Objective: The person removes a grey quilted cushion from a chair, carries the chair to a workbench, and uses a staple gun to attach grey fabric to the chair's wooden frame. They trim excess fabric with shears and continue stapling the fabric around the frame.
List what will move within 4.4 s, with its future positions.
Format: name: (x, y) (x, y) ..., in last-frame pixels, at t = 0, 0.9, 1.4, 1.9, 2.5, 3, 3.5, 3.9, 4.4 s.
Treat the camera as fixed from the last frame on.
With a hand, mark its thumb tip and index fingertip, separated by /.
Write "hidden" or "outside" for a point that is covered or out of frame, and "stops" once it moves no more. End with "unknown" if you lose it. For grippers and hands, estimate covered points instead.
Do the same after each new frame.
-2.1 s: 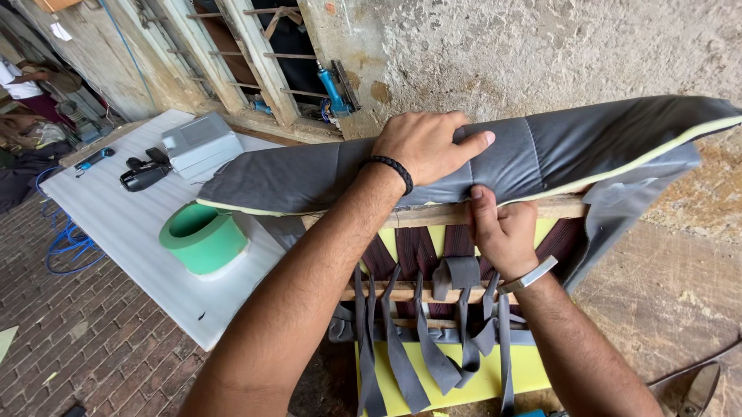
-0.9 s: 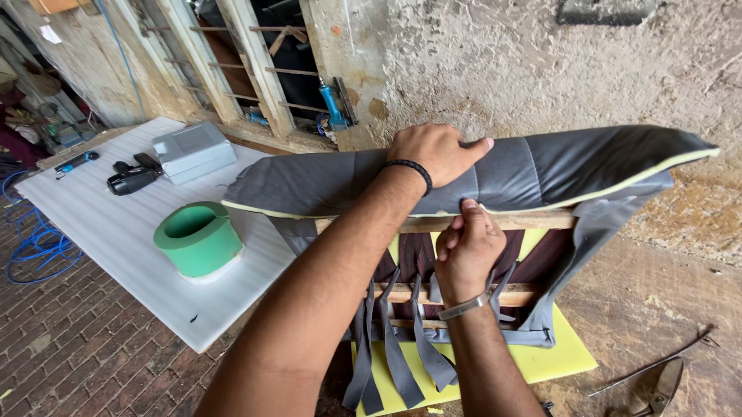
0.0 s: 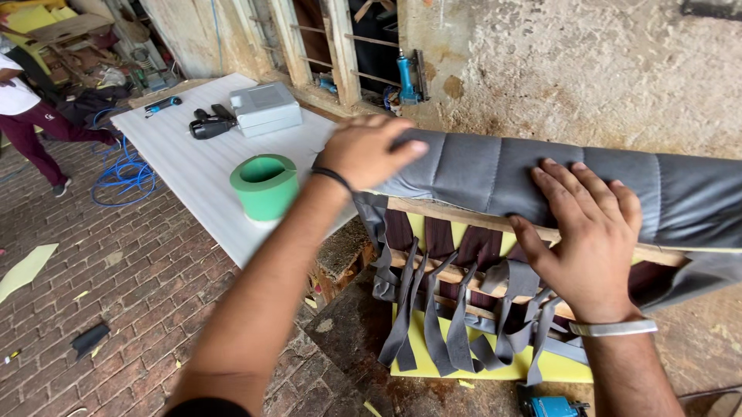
wooden chair frame with grey quilted cover: (510, 243) (407, 206) (414, 221) (414, 230) (413, 239) (431, 214) (462, 224) (477, 217) (472, 214)
black-handled staple remover: hidden hidden hidden hidden (248, 258) (443, 159) (445, 153) (478, 206) (449, 212)
left hand: (425, 146)/(409, 119) (340, 155)/(376, 137) (349, 169)/(360, 142) (147, 263)/(164, 262) (263, 265)/(268, 253) (373, 162)/(407, 151) (417, 160)/(443, 146) (434, 190)/(442, 111) (421, 189)/(439, 112)
right hand: (511, 214)/(535, 170) (382, 197)/(393, 151) (404, 171)/(412, 154) unknown

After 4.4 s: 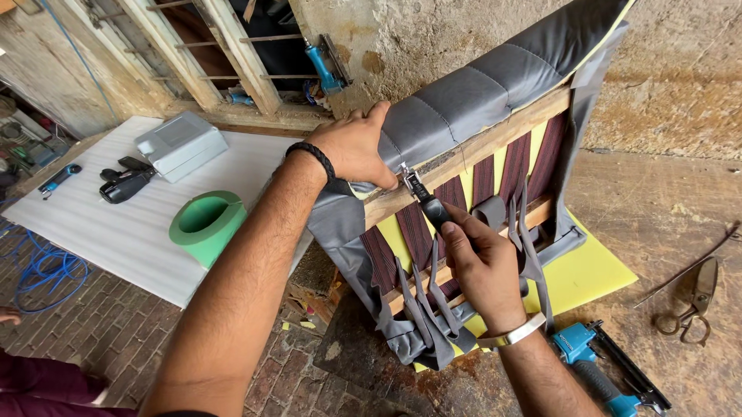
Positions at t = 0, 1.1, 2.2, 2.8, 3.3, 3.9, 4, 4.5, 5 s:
wooden chair frame with grey quilted cover: (452, 197) (446, 193) (458, 191) (479, 192) (491, 190) (491, 187) (499, 185) (498, 179) (497, 176)
black-handled staple remover: (429, 204) (412, 199) (515, 181) (542, 152) (545, 149) (538, 151) (539, 149) (522, 149) (512, 148)
left hand: (389, 189)/(379, 100) (374, 190)/(374, 101) (400, 176)/(385, 96) (486, 141)/(466, 59) (487, 143)/(474, 57) (496, 114)/(498, 88) (495, 113)/(497, 88) (490, 104)/(491, 55) (491, 105)/(491, 57)
right hand: (446, 227)/(444, 206) (424, 223)/(423, 202) (513, 203)/(516, 184) (561, 175)/(549, 155) (569, 172)/(554, 154) (554, 172)/(541, 154) (554, 171)/(540, 154) (536, 168)/(526, 151) (528, 171)/(522, 152)

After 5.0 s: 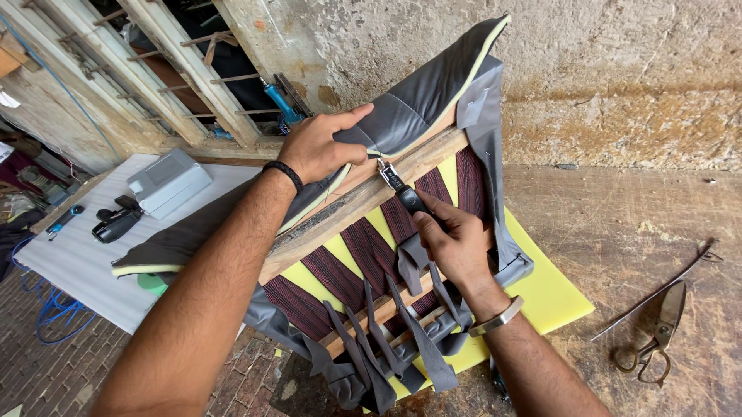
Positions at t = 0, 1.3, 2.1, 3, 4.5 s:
wooden chair frame with grey quilted cover: (371, 232) (371, 241) (377, 252) (373, 265) (374, 273)
black-handled staple remover: (406, 195) (402, 211) (413, 203) (424, 217) (427, 204)
left hand: (363, 160)/(369, 108) (378, 175)/(378, 106) (366, 133)/(364, 135) (373, 141)/(371, 143) (382, 146)/(376, 145)
right hand: (420, 218)/(419, 196) (410, 227)/(410, 208) (414, 194)/(423, 176) (410, 202)/(420, 190) (432, 183)/(435, 186)

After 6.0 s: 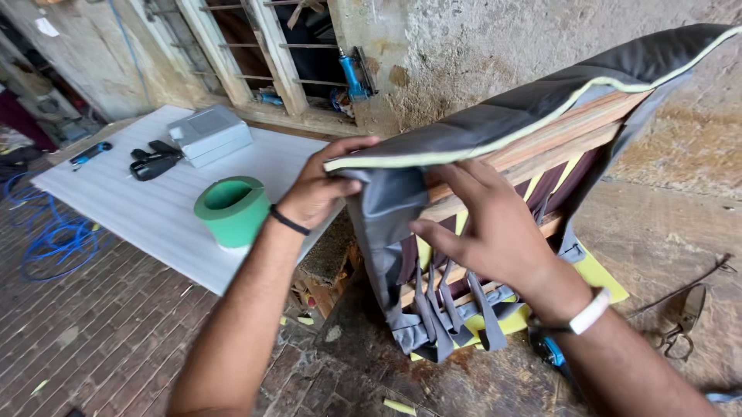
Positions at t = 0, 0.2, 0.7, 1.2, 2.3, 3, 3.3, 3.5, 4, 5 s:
wooden chair frame with grey quilted cover: (493, 203) (449, 201) (420, 207) (427, 214) (496, 209) (469, 209) (477, 205) (485, 211) (514, 210) (549, 173)
blue pneumatic staple gun: (551, 351) (551, 351) (551, 351) hidden (538, 331) (447, 264) (482, 271) (548, 323) (587, 377) (587, 377)
left hand: (355, 188)/(373, 140) (360, 183)/(378, 134) (383, 181)/(390, 138) (380, 202)/(367, 177) (407, 215)/(376, 176) (400, 217)/(371, 172) (402, 219)/(369, 174) (407, 213)/(357, 162) (386, 131)/(377, 124) (513, 167)/(522, 104)
right hand: (428, 230)/(440, 180) (357, 198)/(378, 166) (409, 186)/(423, 178) (411, 186)/(427, 176) (524, 344)/(530, 336) (427, 292)/(440, 257) (457, 300)/(467, 265) (535, 338)/(547, 329) (585, 339)/(588, 329) (625, 101)/(605, 114)

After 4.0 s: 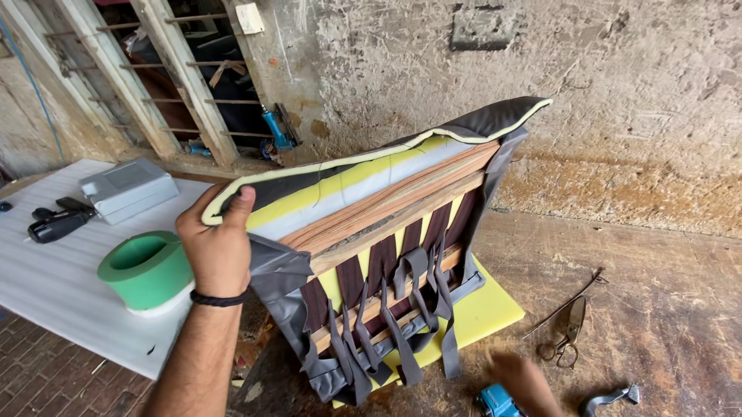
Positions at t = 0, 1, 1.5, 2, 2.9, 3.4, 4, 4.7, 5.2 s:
wooden chair frame with grey quilted cover: (377, 249) (403, 215) (395, 210) (387, 203) (370, 184) (381, 208) (383, 212) (369, 208) (385, 213)
blue pneumatic staple gun: (499, 402) (499, 402) (499, 402) (499, 402) (499, 402) (499, 402) (509, 399) (433, 210) (504, 350)
left hand: (252, 188)/(246, 182) (372, 212)/(375, 160) (371, 161)/(383, 156) (391, 123)/(371, 134) (398, 160)/(408, 115) (394, 179)/(399, 122) (394, 183)/(401, 125) (397, 183)/(404, 127) (418, 200)/(411, 134)
right hand: (487, 361)/(490, 351) (454, 155)/(443, 166) (424, 138)/(417, 154) (430, 160)/(417, 174) (407, 167)/(396, 181) (463, 330)/(482, 338) (504, 403)/(528, 403) (418, 231)/(424, 222) (497, 360)/(510, 354)

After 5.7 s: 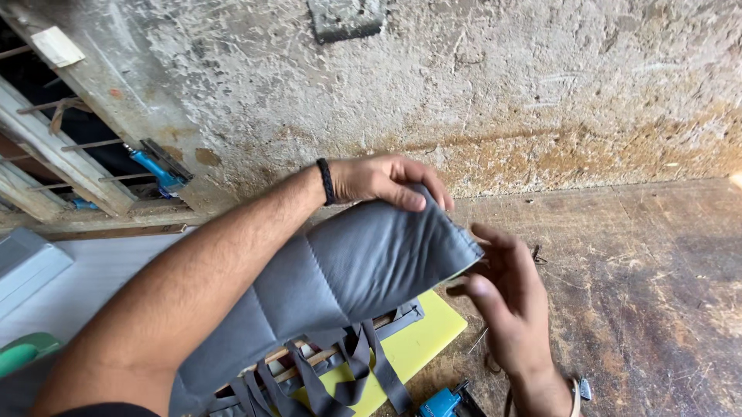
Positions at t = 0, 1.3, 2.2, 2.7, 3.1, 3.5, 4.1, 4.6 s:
wooden chair frame with grey quilted cover: (290, 324) (333, 227) (285, 279) (263, 286) (264, 283) (266, 293) (245, 297) (247, 299)
blue pneumatic staple gun: (449, 403) hidden (450, 414) (460, 300) (450, 235) (424, 241) (394, 251) (357, 284)
left hand: (422, 207)/(440, 206) (406, 192)/(400, 133) (403, 196)/(408, 127) (395, 203)/(400, 130) (381, 208)/(399, 130) (359, 214)/(364, 135) (328, 203)/(341, 160) (301, 191)/(312, 156)
right hand: (462, 279)/(469, 242) (438, 184)/(420, 206) outside/(456, 402) (447, 327)/(454, 310) (431, 253)/(430, 238) (406, 263)/(410, 237) (383, 272)/(386, 252) (348, 319)/(353, 301)

